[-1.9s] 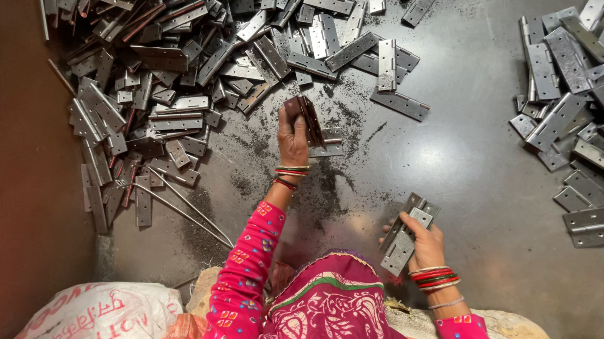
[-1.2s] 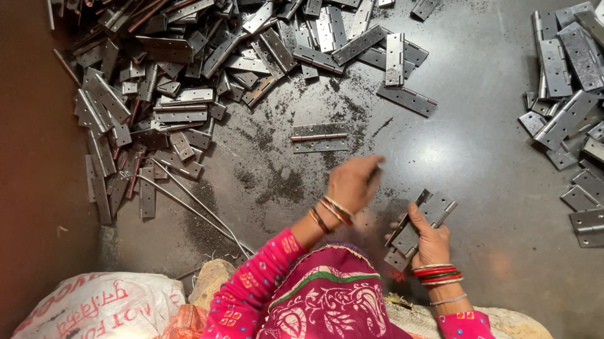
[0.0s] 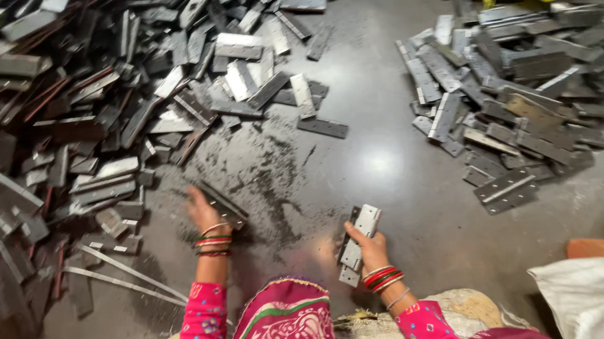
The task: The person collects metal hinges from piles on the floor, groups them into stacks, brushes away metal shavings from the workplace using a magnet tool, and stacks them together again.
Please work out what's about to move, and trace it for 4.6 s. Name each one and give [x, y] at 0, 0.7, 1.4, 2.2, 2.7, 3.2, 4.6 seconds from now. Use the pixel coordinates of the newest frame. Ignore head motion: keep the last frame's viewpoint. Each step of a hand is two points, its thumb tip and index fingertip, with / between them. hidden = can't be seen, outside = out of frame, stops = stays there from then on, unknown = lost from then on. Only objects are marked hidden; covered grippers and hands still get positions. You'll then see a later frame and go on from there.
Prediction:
stack of steel hinges: [358, 244] [360, 243] [356, 243] [356, 241] [356, 232] [354, 227] [355, 238]
steel butt hinge: [221, 204] [355, 240] [350, 233] [353, 231] [363, 223] [364, 217] [353, 229]
folded steel hinge: [322, 127] [322, 127] [332, 125] [281, 85] [310, 95] [310, 99] [298, 167]
shiny folded steel hinge: [303, 96] [303, 96] [303, 96] [281, 85] [311, 94] [311, 98] [298, 166]
dark folded steel hinge: [268, 90] [268, 90] [268, 90] [278, 87] [311, 91] [312, 95] [297, 165]
grey steel butt hinge: [314, 93] [314, 93] [314, 93] [314, 93] [312, 90] [318, 84] [295, 156]
left hand: [188, 187]/[199, 185] [333, 155]/[343, 142] [332, 134]/[327, 122] [272, 101]/[267, 86] [303, 115]/[300, 92] [301, 109]/[303, 94] [310, 170]/[302, 159]
right hand: [348, 225]/[348, 229] [352, 225]/[352, 224] [348, 227]/[347, 228] [348, 226]/[347, 226] [344, 229]/[343, 231] [365, 219]/[364, 220] [351, 224]/[348, 225]

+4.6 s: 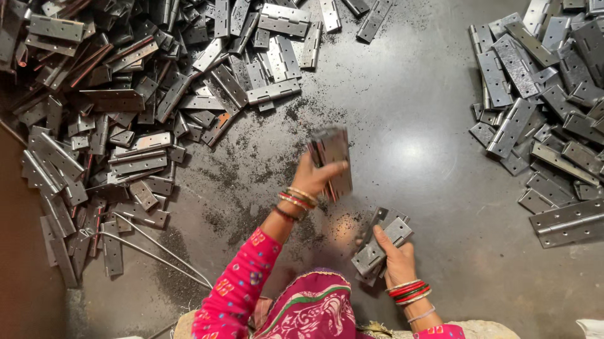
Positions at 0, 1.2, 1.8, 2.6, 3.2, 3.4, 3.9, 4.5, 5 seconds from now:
stack of steel hinges: [381, 247] [377, 268] [365, 236] hidden hidden hidden hidden hidden hidden
folded steel hinge: [274, 91] [274, 91] [274, 91] [274, 91] [288, 88] [318, 79] [332, 84] [299, 159] [346, 102]
dark metal shavings: [269, 188] [269, 188] [269, 188] [269, 188] [269, 188] [269, 188] [269, 188] [289, 195] [302, 202]
left hand: [344, 169]/[336, 155] [354, 269]/[358, 239] [351, 266]/[348, 233] [310, 168]/[302, 153] [287, 96]/[282, 94] [309, 84]/[306, 84] [326, 85]/[320, 82] [291, 153]/[292, 150] [342, 105]/[338, 100]
right hand: [379, 232]/[375, 231] [368, 273]/[380, 242] [360, 253]/[358, 240] unknown

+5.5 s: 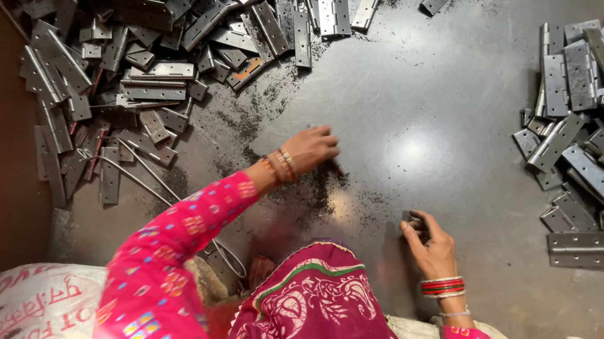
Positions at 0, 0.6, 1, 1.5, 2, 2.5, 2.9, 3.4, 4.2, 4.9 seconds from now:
folded steel hinge: [333, 165] [418, 252] [266, 162] [329, 219] [318, 214] [322, 210] stops
folded steel hinge: hidden hidden hidden [219, 274] [219, 274] [219, 274] [219, 274] hidden hidden [232, 237]
frayed orange woven sack: [164, 328] [164, 328] [164, 328] [164, 328] [164, 328] [164, 328] [164, 328] outside outside outside
dark metal shavings: [307, 191] [274, 176] [248, 145] [244, 177] stops
left hand: [333, 149]/[335, 148] [404, 258]/[409, 245] [280, 173]/[265, 163] [314, 220]/[309, 210] [222, 261]/[209, 246] [210, 280]/[202, 272] [220, 274]/[205, 260] outside outside outside/[205, 298]
right hand: [404, 225]/[413, 212] [450, 210]/[453, 203] [433, 210]/[437, 202] [333, 237]/[338, 223] [323, 228]/[339, 218] [255, 254]/[266, 246] [240, 246]/[245, 232] [197, 273]/[194, 256] [219, 288]/[222, 270] [244, 239]/[244, 230]

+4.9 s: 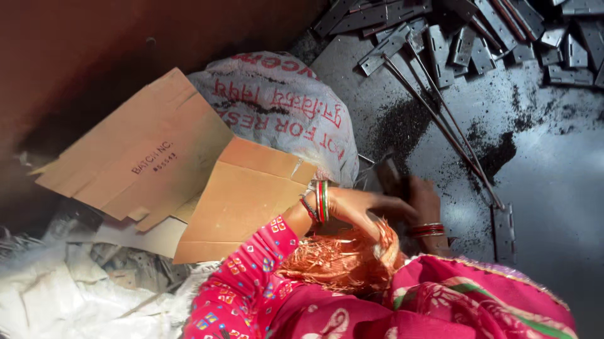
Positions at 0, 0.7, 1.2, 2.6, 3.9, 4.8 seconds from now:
folded steel hinge: [389, 177] [359, 130] [428, 161] [446, 178] [461, 181] [451, 187]
pair of thin metal rods: [445, 121] [445, 121] [445, 121] [421, 44] stops
printed cardboard piece: [137, 153] [137, 153] [137, 153] [137, 153] [137, 153] [169, 148]
frayed orange woven sack: [342, 259] [351, 258] [350, 244] stops
left hand: [376, 245]/[417, 218] [367, 206]/[367, 196] [418, 148]/[427, 143] [406, 52]/[414, 40] [297, 137]/[282, 114] [152, 137]/[118, 116]
right hand: [401, 189]/[405, 182] [364, 134]/[374, 128] [417, 162]/[429, 158] [453, 180]/[460, 177] [473, 192]/[478, 193] [441, 192]/[449, 189]

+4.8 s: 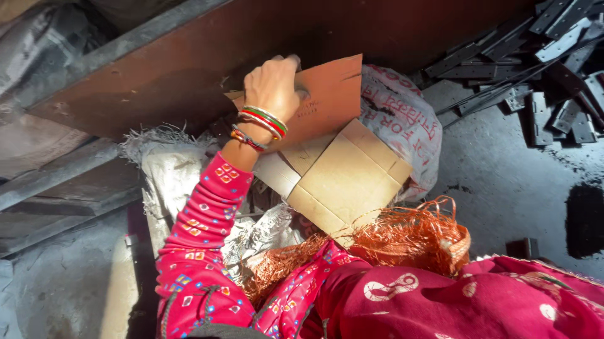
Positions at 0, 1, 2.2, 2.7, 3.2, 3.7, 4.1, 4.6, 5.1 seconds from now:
folded steel hinge: [521, 249] [544, 270] outside [565, 238] [502, 294] [587, 297] [587, 310] stops
printed cardboard piece: [311, 102] [541, 152] [518, 189] [513, 186] [508, 182] [506, 180] [507, 175] [514, 176] [506, 177]
dark metal shavings: [585, 219] [585, 219] [529, 191] [529, 189] [525, 188] [525, 187] [528, 186] [534, 188] [526, 187]
left hand: [304, 92]/[293, 71] [537, 143]/[550, 122] [510, 175]/[510, 160] [506, 173]/[506, 159] [501, 172]/[504, 158] [499, 170]/[500, 158] [502, 165]/[505, 153] [511, 167]/[514, 152] [503, 167]/[504, 153]
right hand: [508, 250]/[517, 250] [543, 274]/[555, 278] outside [581, 256]/[584, 250] [516, 323]/[519, 302] [552, 304]/[582, 301] [444, 282]/[464, 272] [491, 317]/[464, 309] [454, 337]/[468, 338]

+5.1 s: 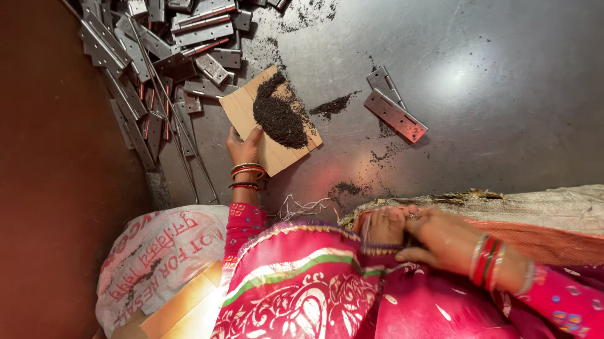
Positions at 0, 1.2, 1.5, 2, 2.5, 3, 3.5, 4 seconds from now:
folded steel hinge: [384, 85] [384, 85] [384, 85] [384, 85] [392, 88] [350, 95] [316, 95] [314, 107]
folded steel hinge: [395, 116] [345, 140] [376, 179] [444, 75] [447, 81] stops
printed cardboard piece: [271, 121] [272, 120] [274, 122] [275, 123] [276, 122] [277, 123] [285, 129] [285, 130]
dark metal shavings: [279, 115] [279, 115] [281, 116] [283, 115] [284, 116] [284, 116] [292, 126] [291, 129]
left hand: [259, 124]/[247, 116] [259, 126]/[248, 120] [260, 127]/[250, 120] [263, 126]/[252, 119] [263, 126]/[253, 118] [264, 126]/[254, 119] [270, 132]/[258, 122] [269, 134]/[258, 123]
right hand: [399, 254]/[409, 227] [365, 155]/[366, 149] [399, 172]/[394, 169] [438, 87]/[464, 79] [400, 98]/[417, 90] [365, 93]/[379, 93] [341, 101]/[351, 98] [345, 111]/[348, 106]

